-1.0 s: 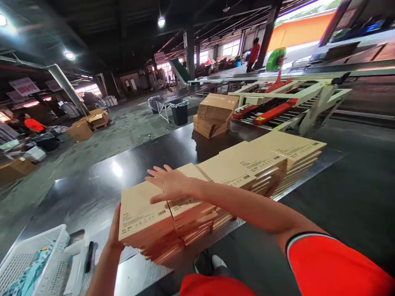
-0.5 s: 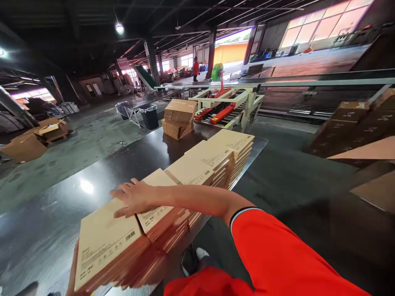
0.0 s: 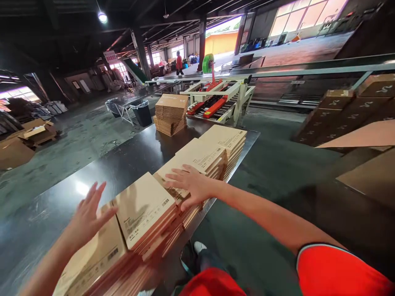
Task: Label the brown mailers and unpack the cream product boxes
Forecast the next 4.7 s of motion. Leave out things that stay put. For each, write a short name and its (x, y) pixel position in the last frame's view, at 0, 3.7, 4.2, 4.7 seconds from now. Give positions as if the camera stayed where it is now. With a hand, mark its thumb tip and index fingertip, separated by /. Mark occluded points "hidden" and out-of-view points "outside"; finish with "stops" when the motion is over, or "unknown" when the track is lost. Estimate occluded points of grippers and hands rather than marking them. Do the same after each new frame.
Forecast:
left hand: (115, 202)/(105, 184) outside outside unknown
right hand: (180, 208)/(165, 184) outside outside outside

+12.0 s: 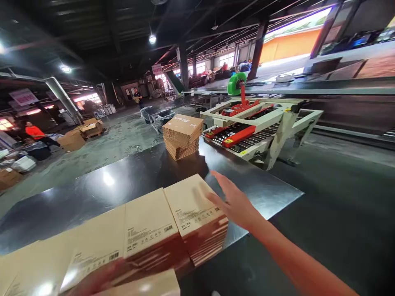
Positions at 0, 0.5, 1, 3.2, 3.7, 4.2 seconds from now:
cream Sbeauty product box: hidden (221, 272) outside hidden hidden hidden
right hand: (207, 193)/(209, 174) (281, 289)/(257, 222) outside unknown

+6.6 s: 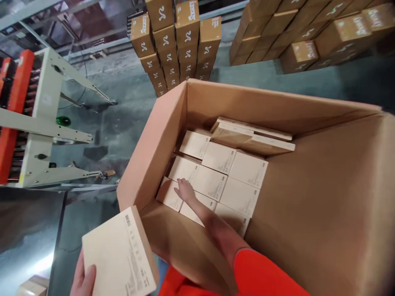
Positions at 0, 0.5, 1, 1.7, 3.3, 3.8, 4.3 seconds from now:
small stack of cream product boxes: (117, 257) (149, 254) (153, 250) (153, 222) hidden hidden (165, 243)
cream product box: (169, 194) (169, 194) (172, 194) (235, 291) hidden hidden (164, 251)
bunch of cream product boxes: (194, 145) (194, 145) (194, 145) (194, 145) (190, 150) (190, 150) (187, 157)
left hand: (91, 254)/(86, 243) (124, 248)/(114, 239) (128, 244)/(118, 234) (131, 217)/(128, 192) unknown
right hand: (173, 186)/(174, 180) (168, 191)/(171, 180) (170, 192)/(168, 178) (229, 248)/(218, 202) (197, 153)/(197, 145) (197, 152)/(196, 144) (194, 164)/(193, 151)

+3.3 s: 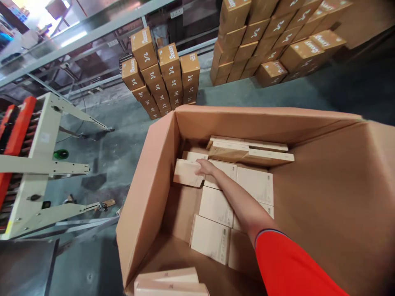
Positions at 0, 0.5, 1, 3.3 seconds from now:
bunch of cream product boxes: (189, 173) (189, 172) (185, 185) outside
right hand: (196, 175)/(195, 167) (195, 175)/(194, 166) (194, 190)/(191, 175) outside

